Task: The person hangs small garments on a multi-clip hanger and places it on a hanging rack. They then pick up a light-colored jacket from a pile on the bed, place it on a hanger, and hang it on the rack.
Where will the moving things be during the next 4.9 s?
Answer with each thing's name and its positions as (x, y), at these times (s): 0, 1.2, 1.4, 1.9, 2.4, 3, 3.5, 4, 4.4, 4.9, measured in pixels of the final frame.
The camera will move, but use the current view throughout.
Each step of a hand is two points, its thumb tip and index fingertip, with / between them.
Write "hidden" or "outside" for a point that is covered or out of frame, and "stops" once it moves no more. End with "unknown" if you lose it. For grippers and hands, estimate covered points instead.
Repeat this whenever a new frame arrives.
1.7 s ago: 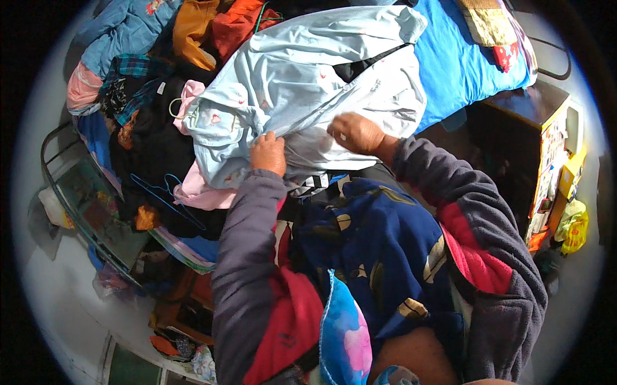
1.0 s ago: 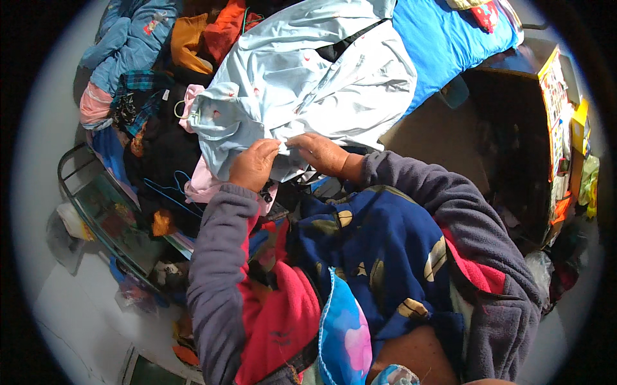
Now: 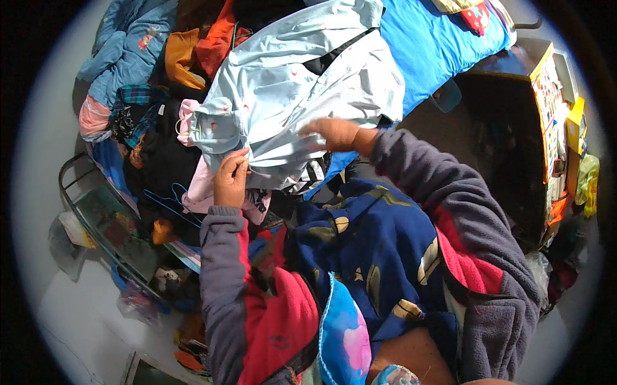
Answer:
left hand: (244, 162)/(246, 160) (273, 133)/(269, 130) (273, 132)/(271, 130) (280, 130)/(275, 125) (282, 132)/(281, 127) (295, 155)/(293, 148) (290, 157)/(288, 151) (289, 155)/(288, 152) (292, 157)/(294, 154) (293, 135)/(287, 137)
right hand: (319, 142)/(308, 126) (306, 136)/(302, 132) (308, 144)/(305, 138) (315, 153)/(315, 148) (312, 147)/(312, 146) (312, 140)/(313, 139) (297, 148)/(298, 141) (309, 139)/(307, 141) (306, 146)/(304, 145) (305, 155)/(303, 151)

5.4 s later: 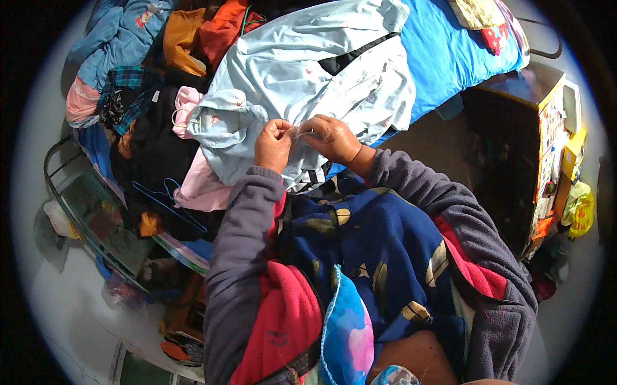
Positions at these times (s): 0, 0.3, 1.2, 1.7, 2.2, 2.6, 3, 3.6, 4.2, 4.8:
light blue button-up shirt jacket: (297, 86) (298, 86) (298, 86) (297, 87) (298, 87) (299, 87) (299, 86) (307, 85) (317, 86) (314, 83)
left hand: (294, 129)/(291, 127) (295, 130)/(291, 127) (299, 135)/(295, 128) (293, 133)/(294, 127) (290, 130)/(290, 127) (291, 131)/(291, 123) (293, 134)/(294, 123) (293, 122)/(295, 117) (319, 113)/(311, 109) (327, 117)/(324, 113)
right hand: (305, 140)/(304, 134) (306, 137)/(305, 130) (303, 132)/(301, 128) (303, 133)/(299, 123) (302, 134)/(296, 119) (301, 133)/(292, 116) (304, 130)/(299, 119) (366, 138)/(368, 134) (375, 131)/(373, 128) (364, 131)/(365, 129)

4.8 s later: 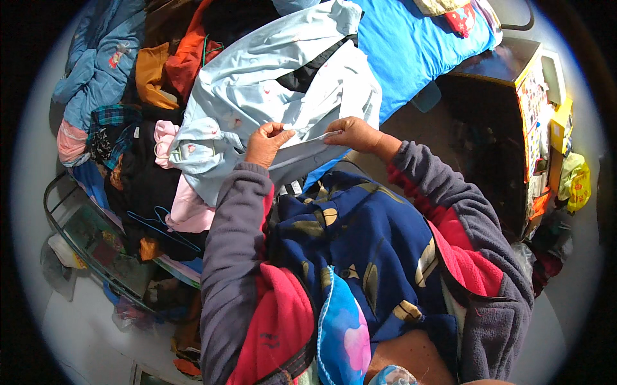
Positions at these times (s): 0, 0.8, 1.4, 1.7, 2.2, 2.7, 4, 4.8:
left hand: (291, 132)/(288, 129) (294, 131)/(294, 127) (291, 128)/(292, 127) (295, 128)/(292, 125) (295, 126)/(292, 125) (289, 125)/(288, 126) (291, 134)/(292, 138) (289, 156)/(287, 154)
right hand: (328, 140)/(330, 138) (307, 137)/(306, 131) (302, 130)/(301, 122) (302, 132)/(300, 124) (300, 123)/(294, 123) (297, 130)/(296, 123) (302, 136)/(295, 137) (351, 136)/(349, 130)

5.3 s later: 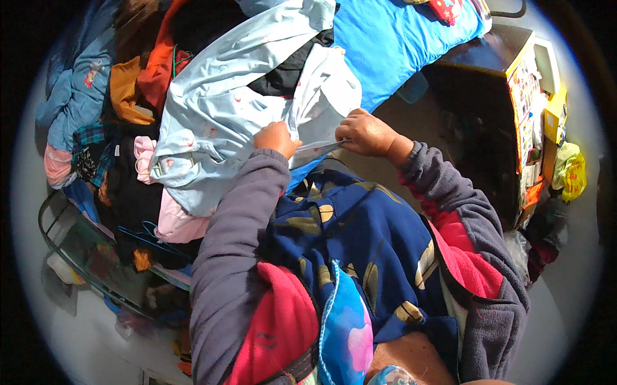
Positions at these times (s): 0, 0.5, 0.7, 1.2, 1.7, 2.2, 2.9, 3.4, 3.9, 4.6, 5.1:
left hand: (295, 140)/(283, 132) (283, 120)/(283, 114) (290, 126)/(288, 121) (294, 126)/(287, 122) (293, 126)/(292, 113) (290, 122)/(288, 111) (303, 128)/(298, 119) (298, 127)/(295, 125) (293, 125)/(293, 123) (294, 127)/(294, 120) (294, 127)/(296, 118)
right hand: (343, 145)/(342, 140) (340, 137)/(336, 131) (340, 131)/(334, 129) (329, 146)/(326, 140) (306, 127)/(304, 119) (306, 128)/(302, 114) (305, 123)/(301, 119) (307, 116)/(299, 118) (305, 120)/(298, 120) (312, 133)/(311, 128) (314, 133)/(311, 127)

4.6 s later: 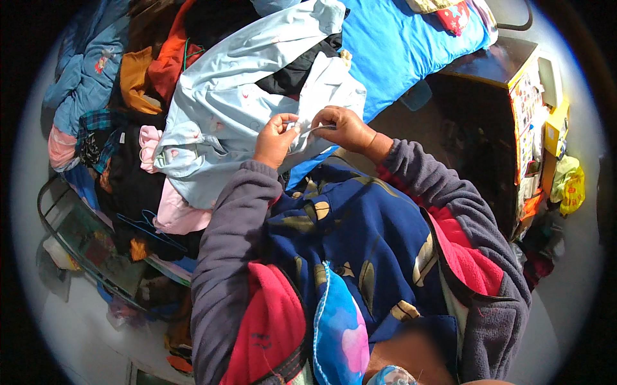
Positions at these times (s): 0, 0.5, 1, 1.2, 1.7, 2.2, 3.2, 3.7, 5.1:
left hand: (298, 126)/(298, 119) (298, 126)/(301, 117) (302, 129)/(301, 131) (297, 126)/(299, 128) (287, 121)/(294, 123) (290, 121)/(295, 127) (287, 122)/(291, 111) (290, 124)/(295, 122) (292, 127)/(293, 125)
right hand: (316, 133)/(314, 128) (317, 132)/(314, 126) (312, 125)/(308, 128) (313, 134)/(307, 132) (314, 135)/(309, 133) (322, 120)/(316, 122) (307, 129)/(304, 122) (303, 130)/(302, 124) (306, 126)/(302, 118)

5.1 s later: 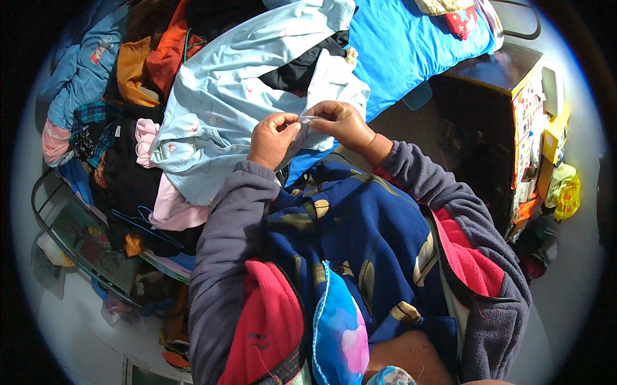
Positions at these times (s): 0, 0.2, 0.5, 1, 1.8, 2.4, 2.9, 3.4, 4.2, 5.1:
light blue button-up shirt jacket: (252, 101) (252, 101) (252, 100) (256, 98) (264, 94) (254, 95) (255, 93) (252, 93) stops
left hand: (297, 125)/(297, 122) (299, 132)/(300, 129) (305, 139)/(303, 141) (293, 139)/(294, 125) (305, 98)/(310, 96) (330, 120)/(324, 117) (306, 129)/(312, 120) (315, 129)/(323, 125) (323, 120)/(322, 114) (317, 117)/(317, 119)
right hand: (311, 124)/(307, 116) (312, 126)/(305, 107) (306, 138)/(305, 130) (343, 145)/(341, 140) (360, 127)/(360, 124) (333, 115)/(333, 107) (335, 118)/(328, 122) (329, 130)/(327, 120) (330, 119)/(332, 112) (329, 116)/(328, 110)

